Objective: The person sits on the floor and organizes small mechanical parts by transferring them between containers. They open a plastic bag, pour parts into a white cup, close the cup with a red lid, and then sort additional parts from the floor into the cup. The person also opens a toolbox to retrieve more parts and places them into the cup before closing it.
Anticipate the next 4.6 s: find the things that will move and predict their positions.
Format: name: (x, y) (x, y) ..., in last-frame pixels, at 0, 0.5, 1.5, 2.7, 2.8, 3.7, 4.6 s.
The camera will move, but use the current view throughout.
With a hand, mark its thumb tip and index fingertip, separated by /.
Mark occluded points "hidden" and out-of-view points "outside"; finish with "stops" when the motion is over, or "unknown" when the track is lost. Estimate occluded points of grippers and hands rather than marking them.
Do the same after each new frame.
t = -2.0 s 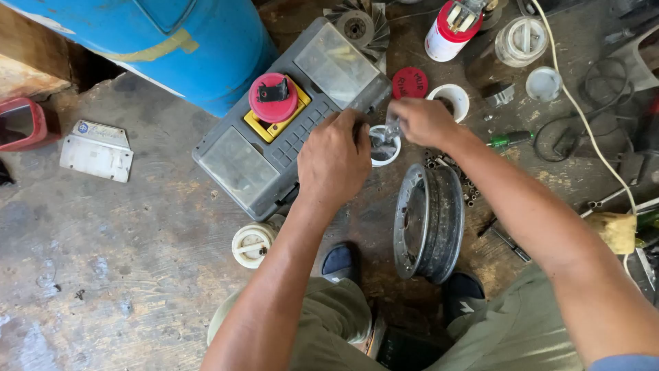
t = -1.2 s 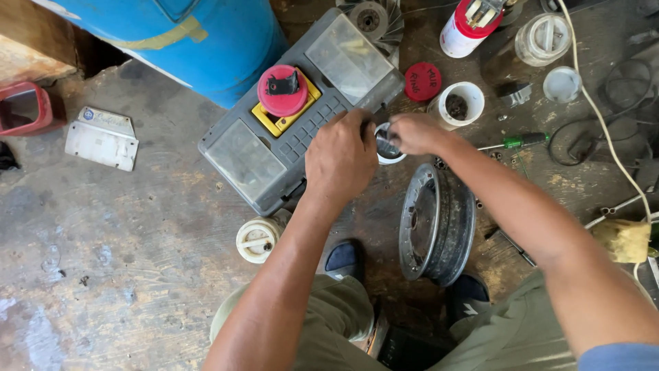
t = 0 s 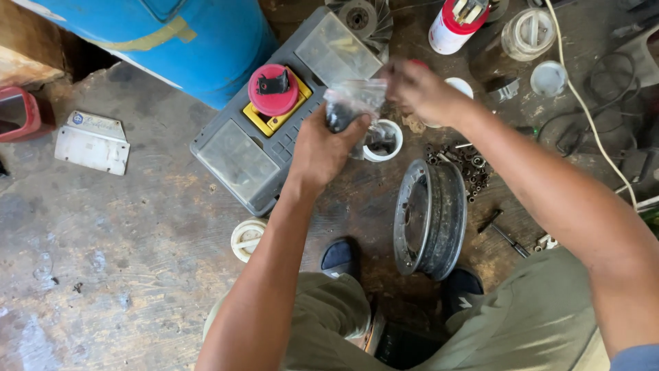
clear plastic bag of dark parts: (352, 108) (350, 101) (346, 96) (385, 122) (392, 127) hidden hidden
clear plastic bag of silver parts: hidden hidden hidden (463, 114) (475, 115) (490, 123) (315, 127)
left hand: (366, 122)/(356, 115) (370, 112)/(355, 116) (367, 107)/(351, 111) (394, 131)/(376, 124) (395, 136)/(383, 127) (414, 133)/(424, 115) (345, 146)/(301, 110)
right hand: (385, 75)/(377, 83) (378, 140)/(386, 138) (380, 134)/(388, 127) (489, 95)/(481, 106) (505, 97)/(496, 108) (518, 118)/(511, 113) (367, 192)/(370, 188)

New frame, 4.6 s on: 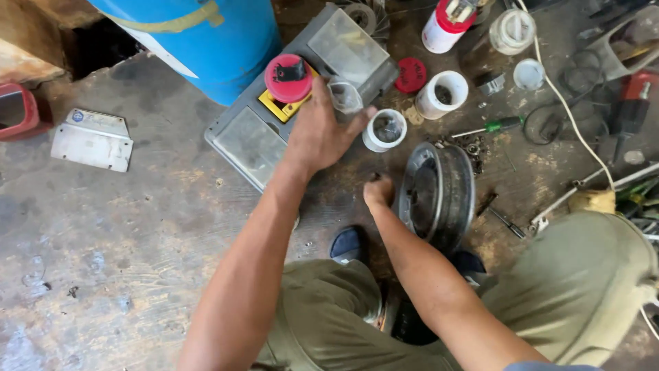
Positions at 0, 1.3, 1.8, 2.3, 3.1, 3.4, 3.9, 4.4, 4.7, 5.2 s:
clear plastic bag of silver parts: (345, 97) (501, 171) (551, 238) (559, 243) (564, 251) (538, 230) (526, 226) (502, 201) (514, 205) (510, 215)
left hand: (373, 114)/(331, 83) (476, 195)/(470, 128) (541, 243)/(555, 187) (532, 258)/(528, 178) (539, 247)/(530, 187) (534, 241)/(516, 179) (484, 202)/(493, 183) (471, 187)/(471, 185) (485, 196)/(488, 193) (508, 209)/(505, 199)
right hand: (373, 181)/(375, 177) (505, 176)/(518, 155) (558, 214)/(557, 199) (586, 222)/(580, 206) (598, 224)/(587, 185) (613, 203)/(588, 149) (544, 230)/(543, 226) (503, 200)/(509, 186) (516, 201)/(519, 189) (518, 207)/(522, 197)

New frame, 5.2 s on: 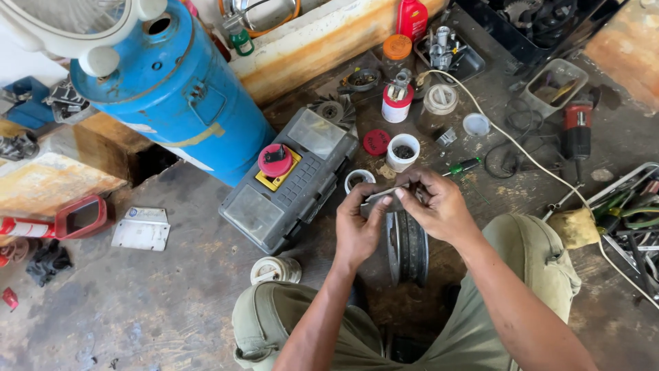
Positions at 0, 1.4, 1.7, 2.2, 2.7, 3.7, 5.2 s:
clear plastic bag of silver parts: (383, 198) (347, 176) (352, 183) (342, 181) (342, 181) hidden hidden
pinkish-red jar lid: (274, 160) hidden (269, 152) (262, 161) (321, 150) (347, 180) (344, 186)
small black flat part: (274, 156) (274, 156) (274, 156) (261, 159) (336, 150) (367, 164) (373, 158)
white plastic jar: (359, 181) (359, 181) (359, 181) (359, 181) (359, 181) (347, 194) hidden
left hand: (390, 198)/(385, 192) (276, 146)/(274, 141) (270, 156)/(251, 140) (278, 171)/(261, 149) (329, 172)/(324, 139) (359, 196)/(343, 166) (350, 205)/(360, 186)
right hand: (399, 196)/(399, 189) (352, 166)/(357, 161) (355, 182)/(356, 182) (340, 180)/(348, 181) (329, 151)/(334, 154) (372, 171)/(371, 168) (381, 162)/(373, 160)

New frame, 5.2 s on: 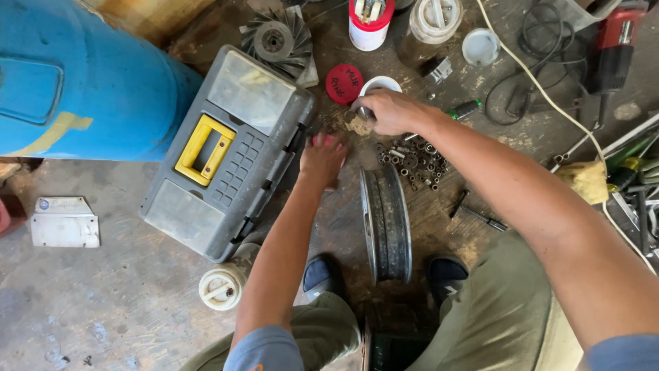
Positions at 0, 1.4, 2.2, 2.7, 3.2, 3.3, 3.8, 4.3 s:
pinkish-red jar lid: (326, 150) (219, 266) (285, 222) (287, 251) stops
white plastic jar: hidden (269, 228) (300, 223) (297, 242) stops
green-handled screwdriver: (455, 113) (455, 113) (455, 113) (455, 113) (455, 113) (455, 113) (473, 138) (498, 135)
left hand: (337, 174)/(348, 146) (274, 250)/(227, 179) (219, 270)/(206, 243) (227, 250)/(216, 218) (296, 209)/(288, 167) (321, 197)/(316, 151) (377, 144)/(390, 117) (381, 125)/(396, 93)
right hand: (375, 121)/(364, 115) (274, 266)/(237, 189) (287, 238)/(310, 203) (291, 260)/(315, 231) (392, 195)/(404, 177) (475, 155)/(469, 126) (489, 144)/(481, 129) (514, 142)/(509, 131)

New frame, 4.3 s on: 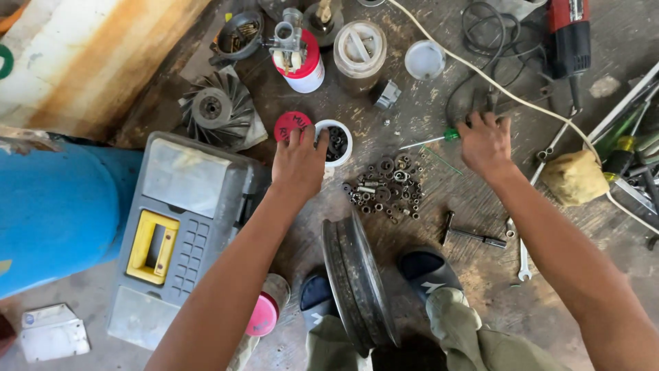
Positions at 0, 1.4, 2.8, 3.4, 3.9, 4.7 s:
green-handled screwdriver: (451, 135) (463, 146) stops
left hand: (316, 168)/(321, 132) (335, 179)/(317, 132) (341, 181)/(318, 133) (343, 180)/(318, 131) (371, 191)/(371, 163) (294, 163)/(280, 161)
right hand: (470, 137)/(463, 126) (409, 177)/(418, 146) (371, 197)/(362, 186) (393, 185)/(388, 174) (382, 190)/(374, 179) (323, 157)/(323, 145)

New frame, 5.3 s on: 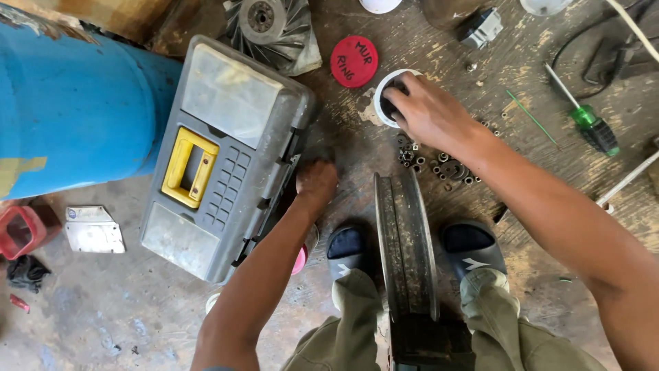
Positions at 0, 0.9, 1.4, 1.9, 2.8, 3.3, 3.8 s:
round metal wheel-like housing: (406, 247) (406, 247) (406, 247) (418, 215) (423, 194) (424, 189) (427, 188)
small silver metal sleeve: hidden (437, 97) (461, 122) (568, 94) (535, 148) (529, 172) (526, 174)
left hand: (331, 177)/(329, 173) (409, 114)/(392, 89) (447, 247)/(450, 161) (373, 226)/(396, 179) (363, 201)/(355, 174) (369, 200)/(362, 171) (372, 201)/(363, 171)
right hand: (398, 112)/(392, 96) (431, 106)/(434, 83) (468, 135)/(471, 117) (579, 101)/(573, 92) (539, 164)/(555, 146) (529, 182)/(532, 168) (524, 182)/(533, 167)

